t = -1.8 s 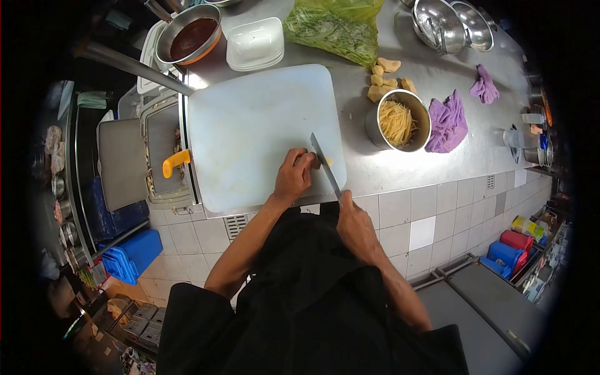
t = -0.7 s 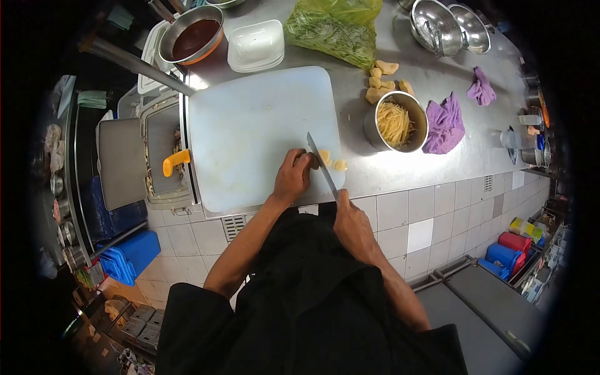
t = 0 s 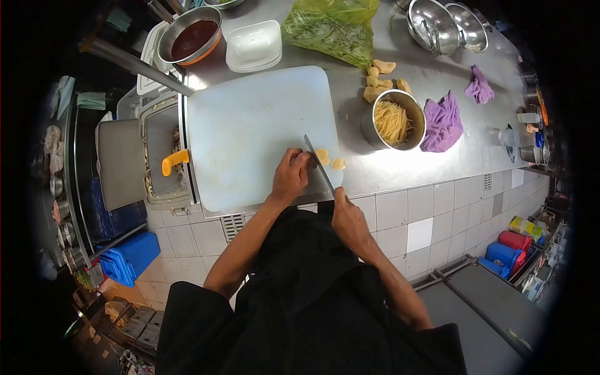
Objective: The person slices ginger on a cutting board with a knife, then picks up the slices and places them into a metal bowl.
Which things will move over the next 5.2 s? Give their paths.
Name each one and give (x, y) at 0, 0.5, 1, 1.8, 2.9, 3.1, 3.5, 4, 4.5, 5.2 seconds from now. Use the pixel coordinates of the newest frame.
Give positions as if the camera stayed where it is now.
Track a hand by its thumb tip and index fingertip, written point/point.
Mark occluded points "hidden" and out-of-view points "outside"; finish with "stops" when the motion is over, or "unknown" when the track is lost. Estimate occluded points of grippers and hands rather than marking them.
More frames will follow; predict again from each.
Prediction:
right hand: (341, 208)/(339, 197) (333, 196)/(331, 182) (329, 180)/(331, 166) (340, 217)/(339, 201) (334, 204)/(336, 198) (339, 205)/(338, 196) (334, 205)/(333, 197) (325, 188)/(325, 161) (324, 190)/(324, 159) (334, 205)/(335, 196)

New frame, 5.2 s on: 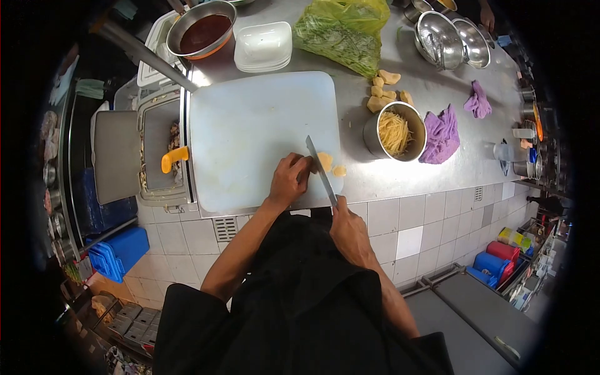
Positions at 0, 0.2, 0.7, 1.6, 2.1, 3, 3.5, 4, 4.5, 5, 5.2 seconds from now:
right hand: (335, 211)/(337, 203) (340, 218)/(342, 210) (336, 211)/(338, 207) (332, 205)/(334, 198) (342, 218)/(343, 211) (344, 222)/(343, 212) (332, 204)/(336, 200) (342, 219)/(344, 213) (333, 204)/(336, 200) (334, 209)/(335, 201) (334, 209)/(335, 200)

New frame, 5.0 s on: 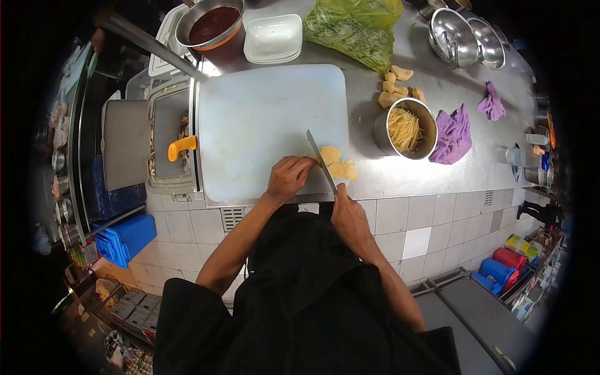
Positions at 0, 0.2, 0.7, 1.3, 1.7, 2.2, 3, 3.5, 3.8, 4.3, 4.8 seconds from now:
kitchen knife: (322, 164) (322, 164) (326, 164) (326, 164) (326, 164) (325, 164) (325, 169) (326, 171) (325, 172) (328, 178) (328, 178)
right hand: (339, 204)/(340, 196) (340, 204)/(340, 195) (338, 198)/(344, 189) (339, 198)/(345, 188) (338, 198)/(344, 191) (338, 199)/(342, 195) (343, 214)/(343, 204) (344, 215)/(343, 204) (343, 216)/(343, 207) (346, 224)/(345, 212) (346, 223)/(346, 212)

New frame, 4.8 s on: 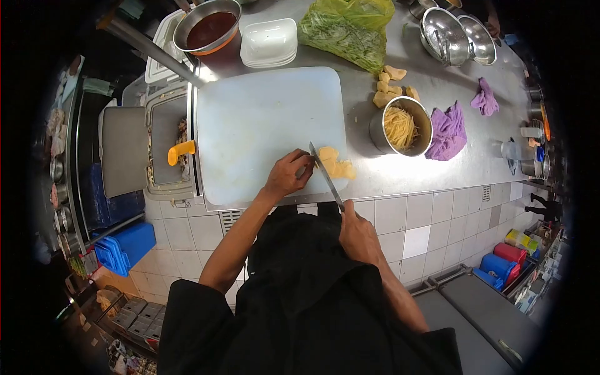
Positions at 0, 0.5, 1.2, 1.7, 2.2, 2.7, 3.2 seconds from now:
kitchen knife: (327, 177) (324, 169) (323, 173) (319, 165) (326, 177) (322, 171) (319, 166)
right hand: (347, 220)/(346, 210) (344, 213)/(343, 204) (344, 219)/(343, 206) (332, 200)/(337, 196) (347, 222)/(347, 211) (344, 216)/(343, 205) (339, 205)/(338, 196)

